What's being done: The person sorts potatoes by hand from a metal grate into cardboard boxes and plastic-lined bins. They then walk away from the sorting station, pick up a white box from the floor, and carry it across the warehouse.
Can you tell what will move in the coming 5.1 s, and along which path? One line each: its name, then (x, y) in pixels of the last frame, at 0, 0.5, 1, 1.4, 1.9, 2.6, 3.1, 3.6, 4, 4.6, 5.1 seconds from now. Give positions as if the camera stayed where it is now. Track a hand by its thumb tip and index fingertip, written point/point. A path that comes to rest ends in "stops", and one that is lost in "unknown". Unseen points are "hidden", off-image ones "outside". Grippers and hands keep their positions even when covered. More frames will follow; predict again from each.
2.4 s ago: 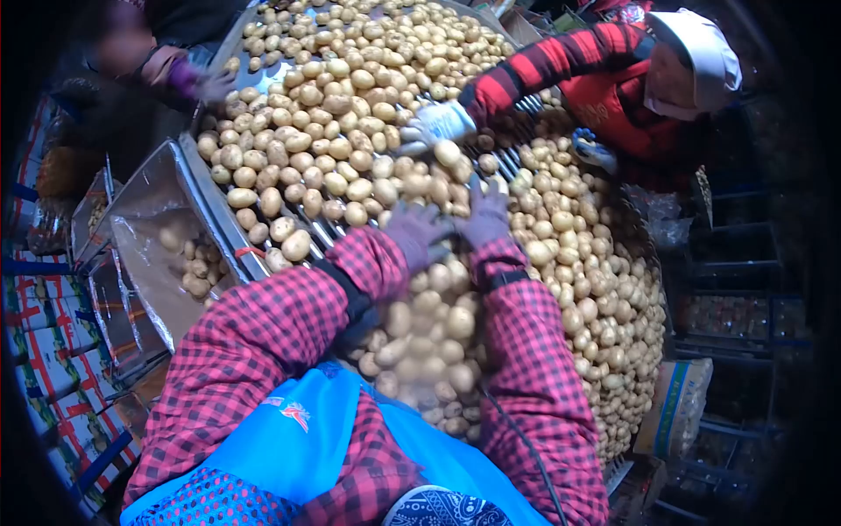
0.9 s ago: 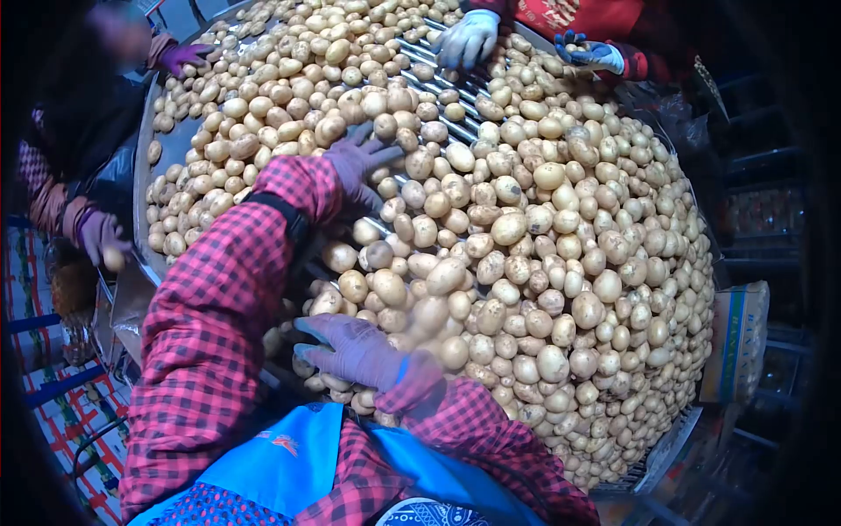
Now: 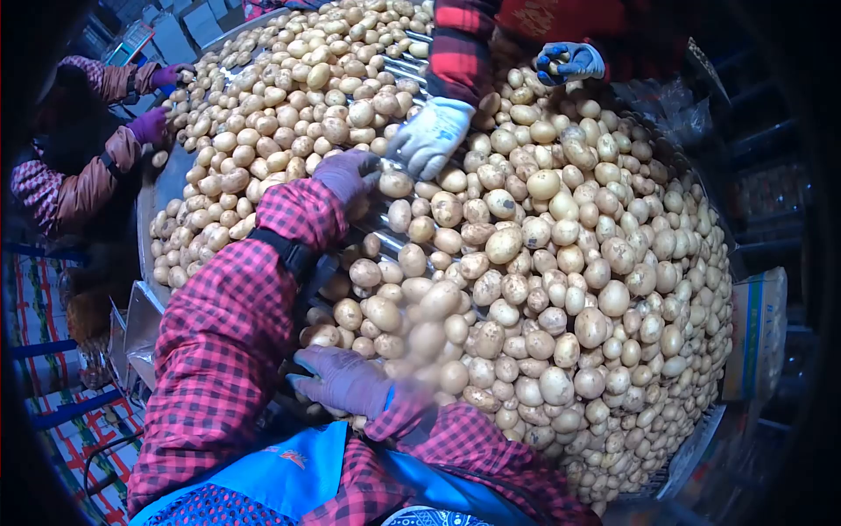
small pale potato: hidden hidden hidden hidden hidden (330, 341) (341, 330) (322, 348) (330, 365) (324, 362) (323, 360)
small brown-blotched potato: hidden hidden hidden hidden hidden hidden hidden (328, 325) (337, 341) (330, 340) (331, 337)
left hand: (378, 178)/(379, 159) (373, 193)/(404, 176) (327, 176)/(338, 161) (357, 213)/(362, 199) (350, 211)/(363, 200) (340, 263)/(363, 240) (371, 243)/(386, 231) (301, 302)/(305, 255) (383, 243)/(405, 215) (399, 169)/(395, 143) (332, 115)/(383, 124)
right hand: (295, 382)/(298, 359) (297, 382)/(301, 367) (336, 309)/(313, 301) (333, 310)/(313, 302) (340, 303)/(321, 292) (326, 311)/(311, 311) (338, 310)/(324, 309) (347, 299)/(303, 313) (353, 320)/(297, 329) (354, 309)/(288, 330) (356, 309)/(286, 325)

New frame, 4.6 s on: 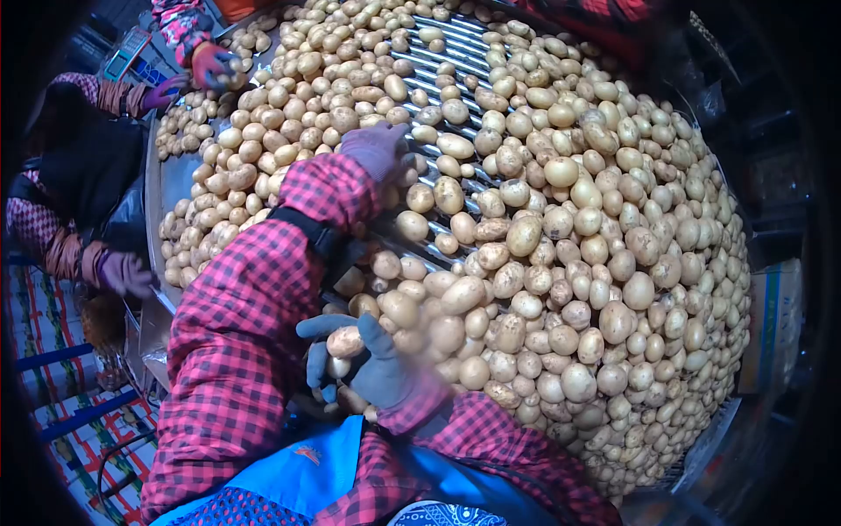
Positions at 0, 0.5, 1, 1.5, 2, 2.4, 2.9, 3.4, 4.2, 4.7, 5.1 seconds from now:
small pale potato: (339, 366) (338, 364) (348, 358) (345, 358) (341, 348) (281, 399) (233, 437) (200, 419) hidden hidden hidden
small brown-blotched potato: (346, 342) (346, 340) (361, 331) (364, 330) (347, 328) (247, 467) (232, 445) (214, 437) (245, 525) hidden hidden
round tan potato: hidden (375, 147) (296, 241) (235, 333) (166, 406) hidden hidden hidden hidden hidden hidden
oval tan potato: hidden hidden hidden (234, 285) (149, 388) hidden hidden hidden hidden hidden hidden
left hand: (412, 157)/(407, 130) (337, 104)/(393, 111) (462, 209)/(458, 191) (201, 296)/(238, 257) (135, 402)/(134, 382) (212, 445)/(229, 441) (203, 423)/(211, 413) (195, 428)/(189, 406) (221, 522)/(220, 507) (228, 492)/(229, 479) (296, 443)/(278, 406)
right hand: (370, 309)/(302, 333) (372, 310)/(299, 328) (397, 299)/(315, 317) (401, 302)/(324, 311) (368, 305)/(310, 308) (254, 481)/(230, 449) (306, 415)/(292, 381) (315, 415)/(315, 375) (274, 411)/(272, 386) (297, 418)/(293, 393) (373, 431)/(364, 387)

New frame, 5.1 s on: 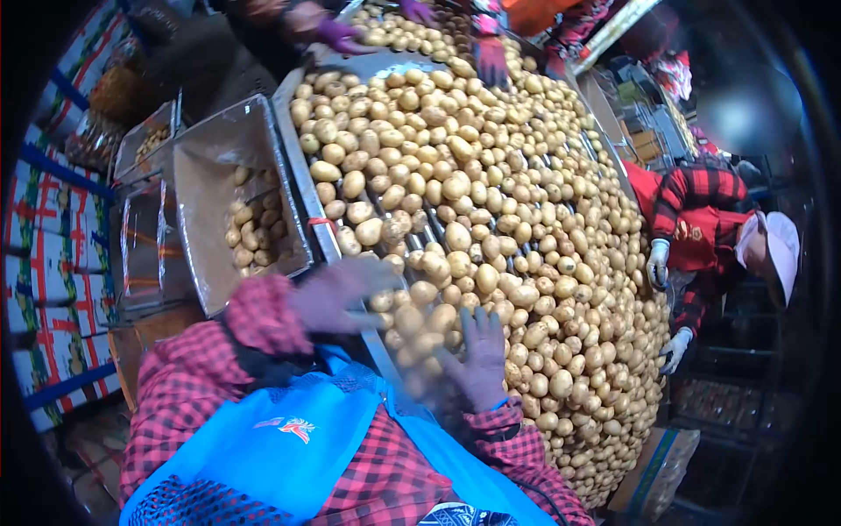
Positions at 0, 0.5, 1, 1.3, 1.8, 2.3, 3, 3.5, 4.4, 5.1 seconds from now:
oval potato with dark spots: hidden hidden hidden hidden hidden (402, 229) (283, 260) (219, 280) hidden hidden
oblong yellow potato: hidden hidden hidden hidden hidden (432, 210) (307, 232) (234, 248) hidden hidden
left hand: (381, 324)/(399, 280) (445, 279)/(466, 253) (462, 235)/(484, 213) (501, 241)/(505, 218) (524, 305)/(524, 290) (414, 190)/(443, 190) (285, 213)/(318, 211) (208, 244)/(228, 227) (400, 315)/(424, 275) (387, 222)/(392, 200)
right hand: (439, 349)/(468, 308) (511, 242)/(518, 237) (466, 295)/(468, 272) (489, 290)/(487, 271) (419, 298)/(422, 288) (445, 293)/(447, 275) (440, 285)/(442, 271) (447, 280)/(446, 267) (440, 326)/(458, 291) (487, 287)/(500, 267)

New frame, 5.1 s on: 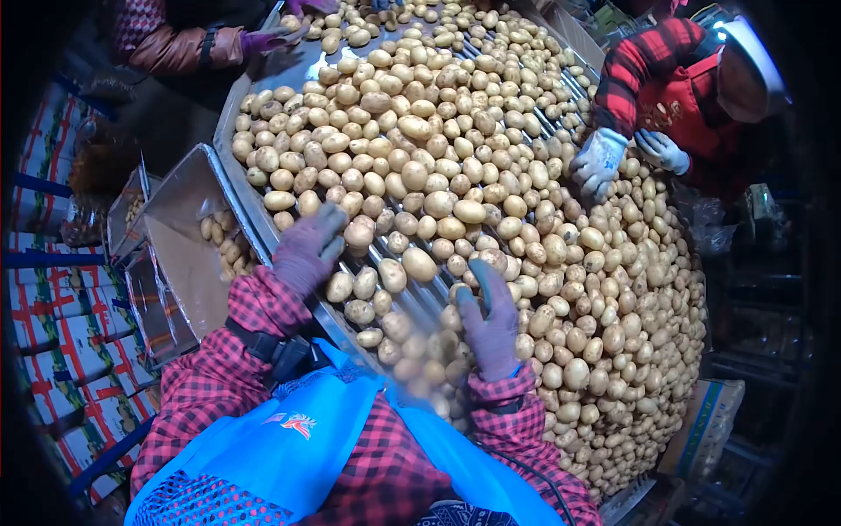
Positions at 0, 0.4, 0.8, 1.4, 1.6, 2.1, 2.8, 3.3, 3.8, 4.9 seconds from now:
left hand: (341, 241)/(341, 216) (386, 226)/(391, 211) (395, 229)/(397, 202) (259, 256)/(275, 240) (238, 270)/(254, 259) (149, 242)/(163, 237) (359, 171)/(345, 156) (421, 172)/(424, 137) (452, 131)/(472, 111) (511, 140)/(522, 130)
right hand: (462, 292)/(475, 264) (454, 275)/(447, 259) (438, 280)/(435, 260) (440, 279)/(437, 256) (440, 279)/(437, 256) (436, 279)/(432, 258) (427, 286)/(427, 262) stops

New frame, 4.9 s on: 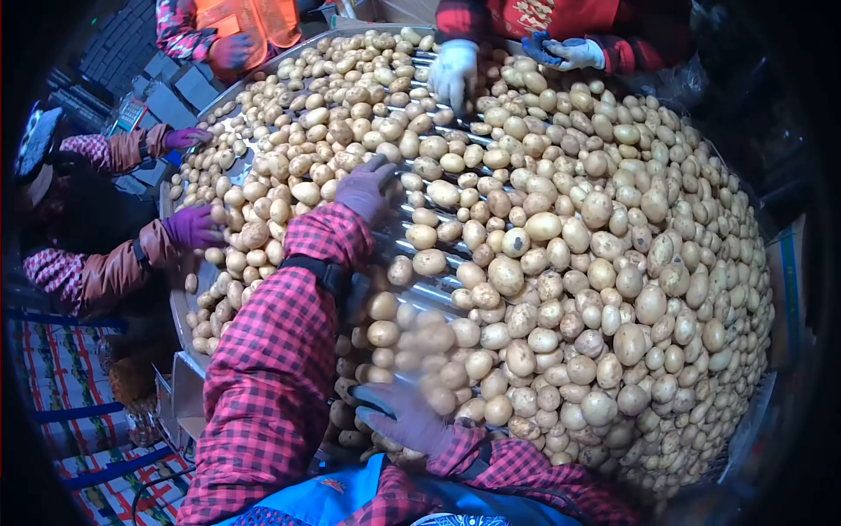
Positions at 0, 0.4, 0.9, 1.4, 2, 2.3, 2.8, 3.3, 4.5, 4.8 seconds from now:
left hand: (390, 185)/(395, 164) (414, 212)/(419, 198) (404, 233)/(407, 219) (421, 324)/(438, 281) (455, 236)/(471, 218) (446, 234)/(452, 218) (426, 236)/(439, 220) (437, 234)/(442, 200) (394, 394)/(402, 358) (380, 377)/(390, 335)
right hand: (362, 416)/(353, 389) (361, 418)/(351, 388) (406, 369)/(382, 345) (375, 425)/(344, 413) (360, 431)/(344, 427) (364, 430)/(349, 422) (373, 409)/(359, 401) (371, 406)/(353, 404) (396, 367)/(370, 366) (375, 415)/(355, 417)

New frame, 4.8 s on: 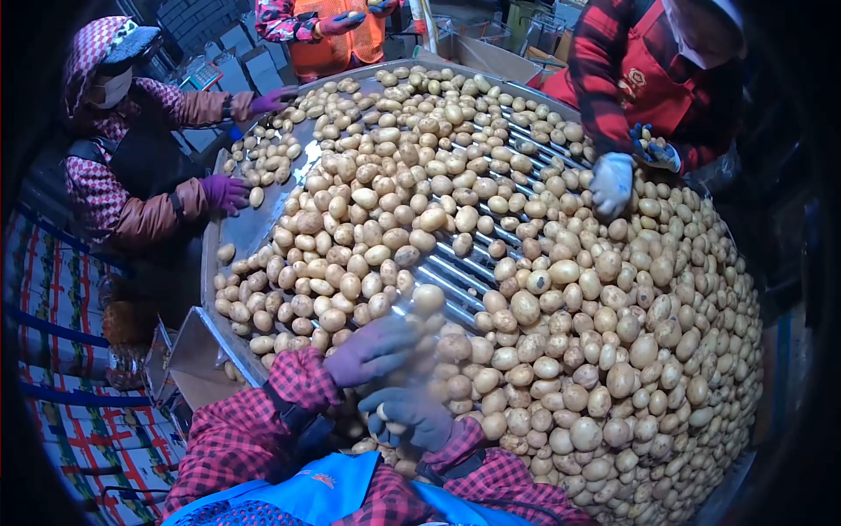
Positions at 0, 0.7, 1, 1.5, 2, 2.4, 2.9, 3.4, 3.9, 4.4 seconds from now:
small yellow potato: (389, 417) (383, 424) hidden hidden hidden (369, 445) (370, 440) (371, 434) (372, 429) (351, 435)
pale oval potato: hidden hidden hidden hidden hidden (392, 258) (350, 301) (306, 347) (236, 401) hidden
round yellow potato: hidden hidden hidden (435, 260) (435, 260) (435, 260) (371, 281) (297, 305) (215, 374) hidden
left hand: (401, 369)/(418, 333) (443, 287)/(448, 268) (513, 365)/(543, 335) (403, 305)/(414, 274) (399, 250)/(394, 219) (388, 225)/(407, 219) (423, 268)/(439, 245) (273, 307)/(316, 300) (210, 385)/(223, 367) (372, 327)/(379, 287)
right hand: (392, 397)/(369, 399) (384, 420)/(358, 421) (373, 426)/(353, 430) (369, 425)/(351, 425) (370, 422)/(353, 428) (370, 417)/(352, 424) (368, 420)/(354, 427) (363, 429)/(352, 424) (365, 431)/(359, 422) (363, 431)/(350, 430)

